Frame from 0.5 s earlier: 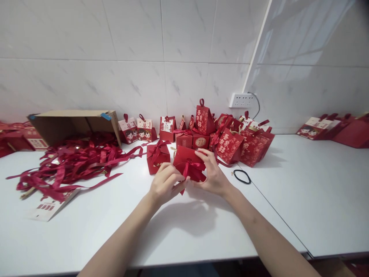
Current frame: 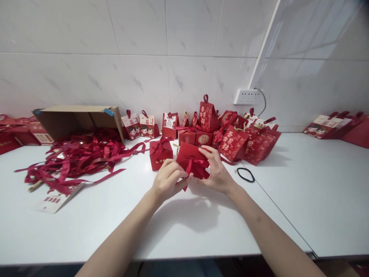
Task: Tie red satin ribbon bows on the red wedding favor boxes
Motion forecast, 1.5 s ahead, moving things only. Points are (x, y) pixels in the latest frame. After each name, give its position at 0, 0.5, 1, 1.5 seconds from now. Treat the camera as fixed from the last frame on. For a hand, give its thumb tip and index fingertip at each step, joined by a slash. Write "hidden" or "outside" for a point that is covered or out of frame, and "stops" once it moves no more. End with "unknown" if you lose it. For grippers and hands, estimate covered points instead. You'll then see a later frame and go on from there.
red favor box with gold rope handles: (192, 162) (192, 162) (228, 157) (325, 216)
left hand: (189, 175)/(186, 179) (172, 156)/(169, 164) (179, 171)/(175, 177) (182, 172)/(176, 176)
right hand: (194, 176)/(198, 149) (197, 177)/(197, 149) (250, 157)/(232, 145) (344, 213)/(282, 205)

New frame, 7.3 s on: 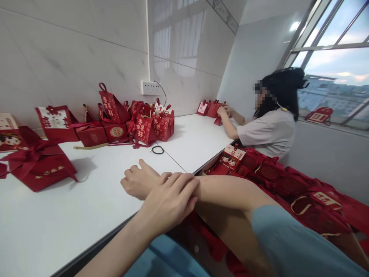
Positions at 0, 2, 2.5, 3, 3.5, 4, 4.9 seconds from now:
red favor box with satin ribbon and red cord handles: (42, 165) (42, 165) (42, 165) (42, 165) (42, 165) (102, 168) (96, 169)
right hand: (128, 181)/(129, 182) (61, 269)/(62, 256) unknown

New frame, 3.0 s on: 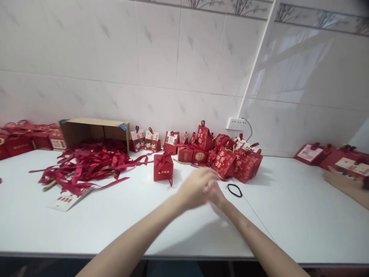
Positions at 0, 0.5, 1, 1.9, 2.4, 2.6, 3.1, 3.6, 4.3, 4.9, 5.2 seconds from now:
red favor box with satin ribbon and red cord handles: (163, 168) (163, 168) (192, 182) (191, 182) (191, 183) (192, 183) (191, 184) (194, 180) (196, 226) (193, 230) (192, 235)
left hand: (215, 187)/(220, 185) (149, 158)/(147, 154) (188, 182)/(182, 166) (184, 177)/(183, 177) (171, 165)/(170, 166) (164, 160)/(163, 163) (152, 156)/(152, 161) (158, 132)/(159, 137) (155, 132)/(154, 139) (182, 218)/(168, 223) (178, 210)/(173, 224)
right hand: (204, 179)/(198, 173) (196, 178)/(193, 178) (205, 168)/(201, 173) (205, 167)/(208, 174) (214, 165)/(218, 173) (221, 163)/(224, 170) (234, 161)/(233, 165) (224, 140)/(222, 142) (251, 146)/(248, 154) (203, 208)/(203, 214) (208, 202)/(213, 218)

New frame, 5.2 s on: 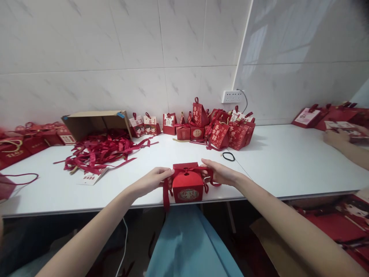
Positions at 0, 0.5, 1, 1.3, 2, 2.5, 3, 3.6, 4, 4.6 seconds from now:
red favor box with satin ribbon and red cord handles: (187, 183) (188, 183) (186, 183) (187, 184) (188, 187) (188, 188) (190, 187) (191, 190) stops
left hand: (176, 170)/(173, 181) (175, 172)/(170, 182) (173, 174)/(164, 183) (173, 175)/(165, 183) (177, 174)/(174, 178) (182, 162)/(189, 166) (181, 167)/(184, 170) (189, 170)/(193, 176) (187, 167)/(189, 177) (186, 168)/(190, 176)
right hand: (199, 161)/(204, 173) (200, 167)/(199, 172) (203, 174)/(209, 179) (204, 173)/(209, 179) (186, 168)/(181, 167) (186, 172)/(183, 173) (188, 168)/(191, 166) (190, 167)/(192, 168) (193, 172)/(194, 170) (194, 172)/(193, 176)

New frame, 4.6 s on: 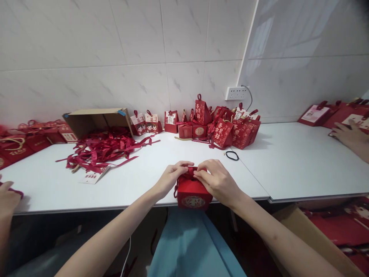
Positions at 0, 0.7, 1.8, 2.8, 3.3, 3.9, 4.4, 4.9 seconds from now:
left hand: (189, 168)/(193, 176) (181, 174)/(183, 174) (182, 176)/(178, 182) (178, 171)/(180, 180) (186, 161)/(184, 167) (185, 166)/(183, 171) (184, 177)/(175, 189) (183, 180)/(176, 190)
right hand: (198, 173)/(196, 177) (211, 176)/(208, 175) (206, 177)/(207, 182) (215, 170)/(208, 178) (205, 160)/(206, 164) (196, 168)/(198, 169) (209, 175)/(216, 189) (211, 182)/(218, 191)

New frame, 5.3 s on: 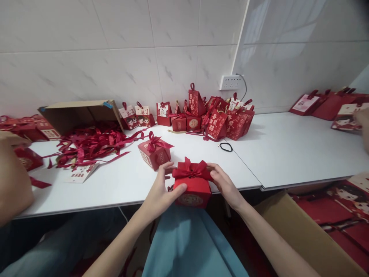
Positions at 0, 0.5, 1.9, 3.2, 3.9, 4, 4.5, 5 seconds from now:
red favor box with satin ribbon and red cord handles: (192, 185) (185, 181) (198, 181) (242, 190) outside outside outside outside
left hand: (183, 182)/(174, 164) (173, 173)/(171, 165) (178, 175)/(177, 183) (234, 207)/(241, 207) (206, 180)/(228, 174) (206, 180)/(228, 174) (207, 180)/(227, 175) (210, 179)/(228, 174)
right hand: (211, 170)/(205, 166) (222, 173)/(221, 179) (207, 199)/(211, 161) (237, 215)/(270, 169) outside outside unknown

